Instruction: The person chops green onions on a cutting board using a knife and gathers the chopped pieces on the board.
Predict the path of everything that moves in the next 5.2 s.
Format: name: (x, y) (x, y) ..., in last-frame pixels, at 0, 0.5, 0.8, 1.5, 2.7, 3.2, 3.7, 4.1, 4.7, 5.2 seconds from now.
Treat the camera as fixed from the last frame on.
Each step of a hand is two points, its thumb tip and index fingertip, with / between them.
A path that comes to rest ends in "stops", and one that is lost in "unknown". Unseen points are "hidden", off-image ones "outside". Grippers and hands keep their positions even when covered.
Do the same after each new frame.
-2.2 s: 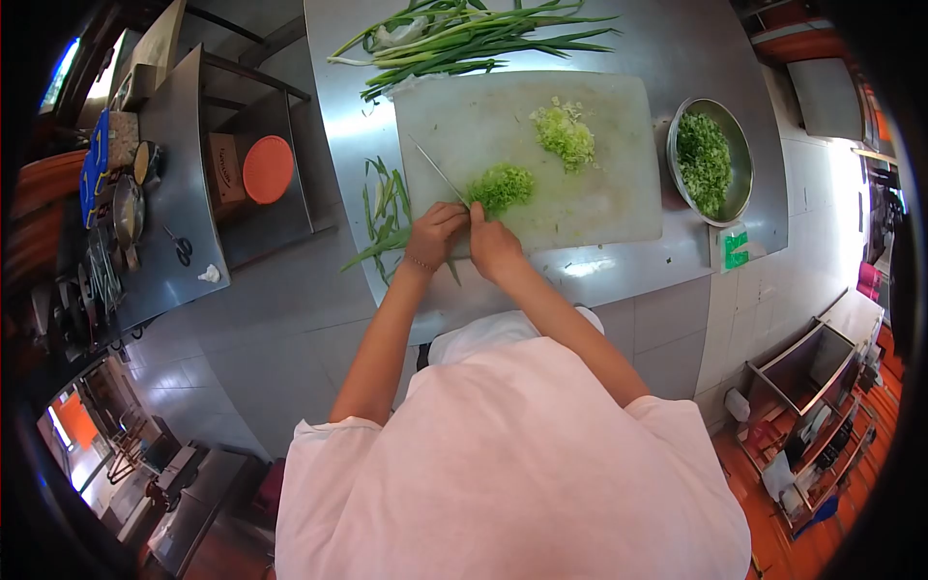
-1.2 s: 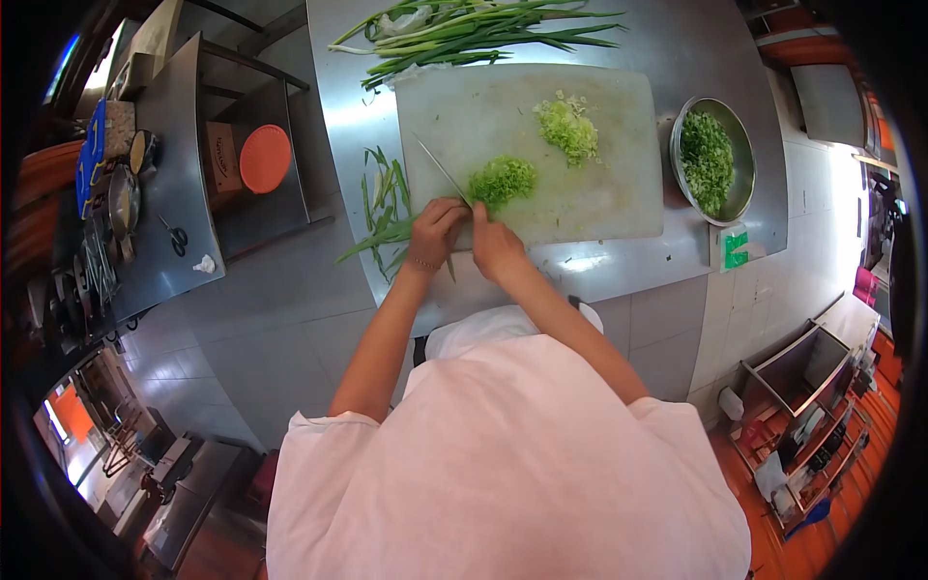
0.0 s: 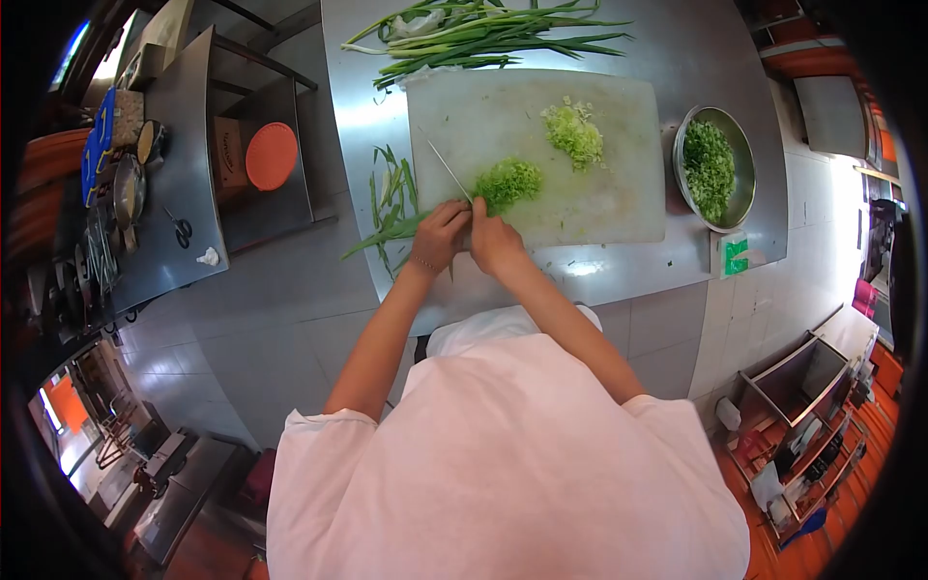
kitchen knife with green handle: (464, 190) (462, 189) (479, 187) (532, 180) (598, 191) (669, 224) (627, 166) (627, 174) stops
bunch of trimmed green onion stalks: (402, 231) (401, 229) (401, 229) (395, 237) (439, 217) stops
pile of chopped bright green onion: (509, 183) (509, 183) (512, 179) (533, 168) (578, 142) (581, 142) (577, 136) stops
white paper tissue: hidden hidden hidden hidden hidden hidden hidden (754, 261) (786, 284) (757, 266)
left hand: (461, 226)/(469, 214) (462, 227)/(468, 218) (468, 222)/(471, 216) (461, 224)/(461, 219) (581, 210)/(600, 173) (585, 183)/(584, 134) (576, 162)/(577, 155) (559, 182)/(571, 141) (580, 215)/(591, 186) (575, 240)/(588, 222)
right hand: (482, 239)/(482, 215) (479, 237)/(480, 210) (501, 232)/(506, 208) (551, 212)/(559, 208) (611, 213)/(633, 214) (670, 254)/(689, 258) (620, 201)/(631, 193) (726, 238)/(739, 243) (793, 311)/(790, 293) (759, 263)/(759, 267)

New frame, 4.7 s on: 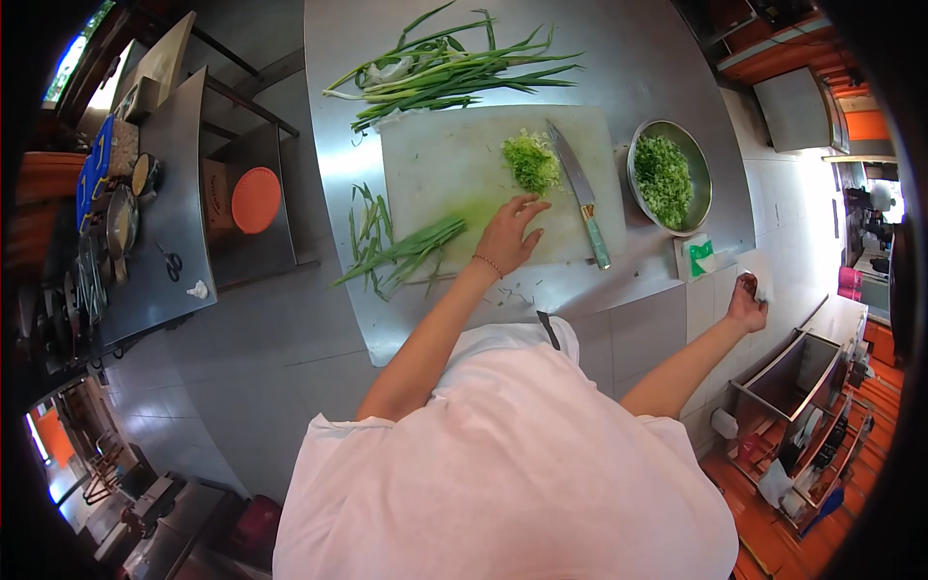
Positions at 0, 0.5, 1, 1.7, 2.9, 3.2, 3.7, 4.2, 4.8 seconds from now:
white paper tissue: (755, 275) (724, 265) (707, 266) (742, 273) (758, 280) (672, 354) hidden hidden (635, 575)
green and white tissue pack: (697, 257) (697, 257) (690, 259) (710, 254) (717, 261) stops
left hand: (539, 233)/(547, 204) (537, 256)/(548, 238) (517, 242)/(526, 228) (478, 222)/(483, 203) unknown
right hand: (767, 300)/(761, 283) (726, 261)/(727, 266) (703, 256)/(720, 264) (764, 282)/(755, 268) (780, 292)/(770, 281) (672, 326)/(667, 337) unknown

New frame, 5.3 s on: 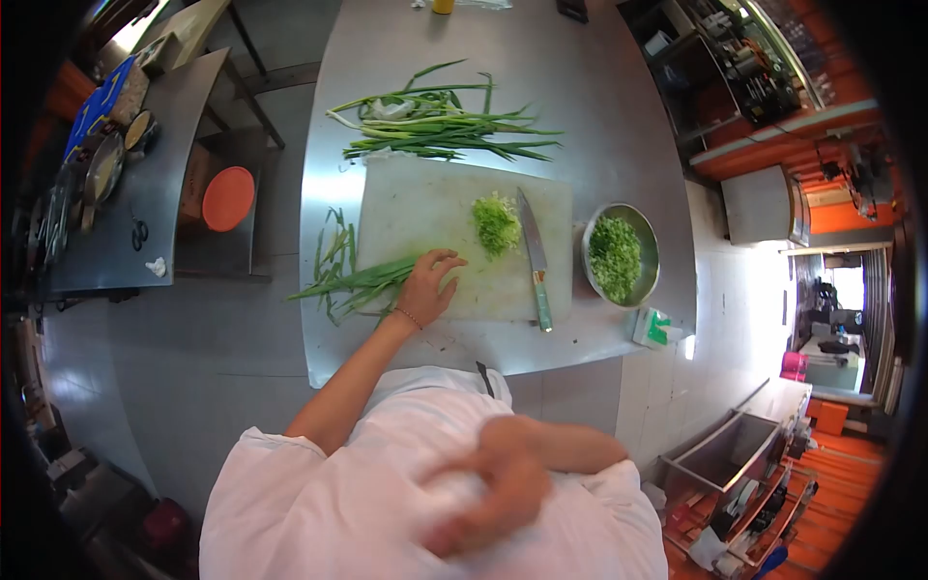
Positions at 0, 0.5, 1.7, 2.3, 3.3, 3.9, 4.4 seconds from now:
white paper tissue: (452, 500) hidden hidden hidden hidden (511, 525) (553, 538)
left hand: (453, 280)/(462, 263) (462, 283)/(471, 268) (471, 290)/(479, 279) (469, 292)/(477, 282) stops

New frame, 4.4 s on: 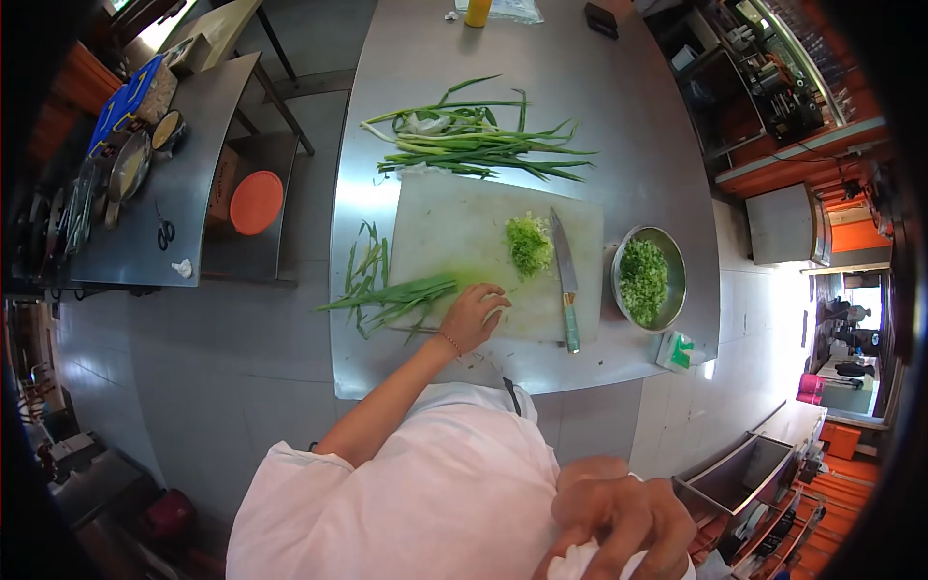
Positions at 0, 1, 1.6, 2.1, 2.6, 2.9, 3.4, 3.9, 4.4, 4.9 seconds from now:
white paper tissue: (583, 561) (518, 574) hidden hidden hidden hidden hidden hidden hidden (597, 419)
left hand: (496, 315)/(505, 305) (495, 311)/(503, 303) (496, 314)/(505, 306) (489, 308)/(497, 300) (490, 313)/(498, 306) (493, 314)/(500, 307) (490, 313)/(498, 307) (488, 313)/(496, 307) (489, 316)/(497, 310) (472, 312)/(480, 304)
right hand: outside (529, 579)/outside outside (625, 572)/outside outside outside outside outside outside (610, 408)/(596, 423)

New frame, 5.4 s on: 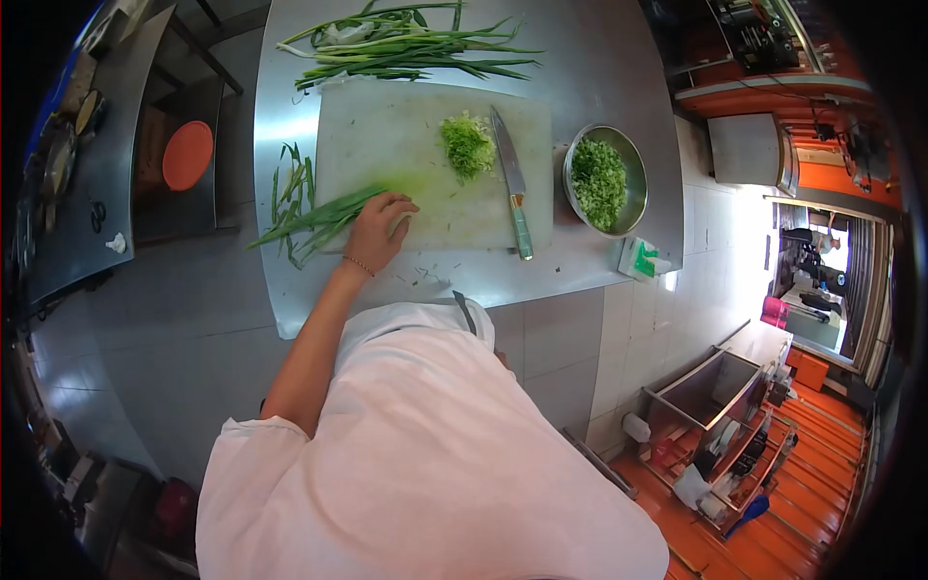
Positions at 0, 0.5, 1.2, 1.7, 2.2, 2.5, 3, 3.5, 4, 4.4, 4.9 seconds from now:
kitchen knife with green handle: (513, 180) (513, 180) (513, 180) (513, 180) (514, 181) (514, 180) (542, 176) (434, 200) (431, 203) (427, 194) (425, 190)
left hand: (405, 221)/(414, 211) (399, 221)/(408, 210) (389, 219)/(398, 207) (377, 209)/(386, 197) (366, 215)/(362, 197) (363, 227)/(359, 193) (377, 224)/(369, 198) (377, 210)/(378, 205) (406, 209)/(406, 204) (408, 203)/(412, 195) (408, 203)/(412, 197)
right hand: (478, 348)/(486, 347) (610, 307)/(597, 327) (665, 196)/(636, 196) (688, 215)/(672, 208) (490, 232)/(505, 211) (509, 218)/(527, 191) (531, 209)/(544, 189) (442, 242)/(449, 221) (442, 243)/(448, 220) (436, 233)/(443, 216) (438, 234)/(442, 214)

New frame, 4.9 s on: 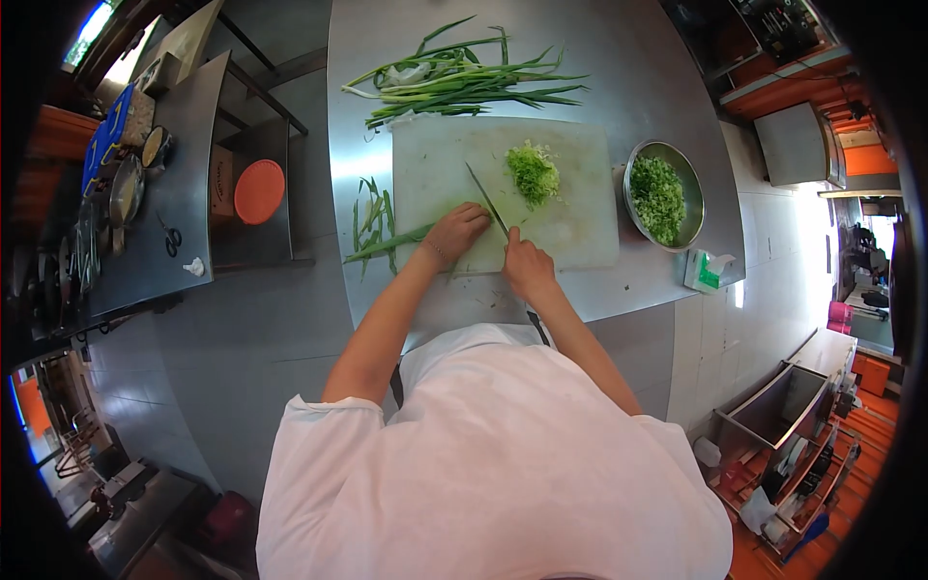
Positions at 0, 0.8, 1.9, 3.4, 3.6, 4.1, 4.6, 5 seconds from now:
kitchen knife with green handle: (497, 217) (482, 192) (480, 195) (475, 195) (480, 205) (473, 196) (486, 217) (477, 206)
right hand: (512, 257)/(515, 238) (495, 237)/(499, 217) (495, 239)/(498, 222) (494, 237)/(495, 225) (496, 243)/(497, 229) (493, 238)/(494, 222) (498, 252)/(501, 232) (492, 246)/(494, 223)

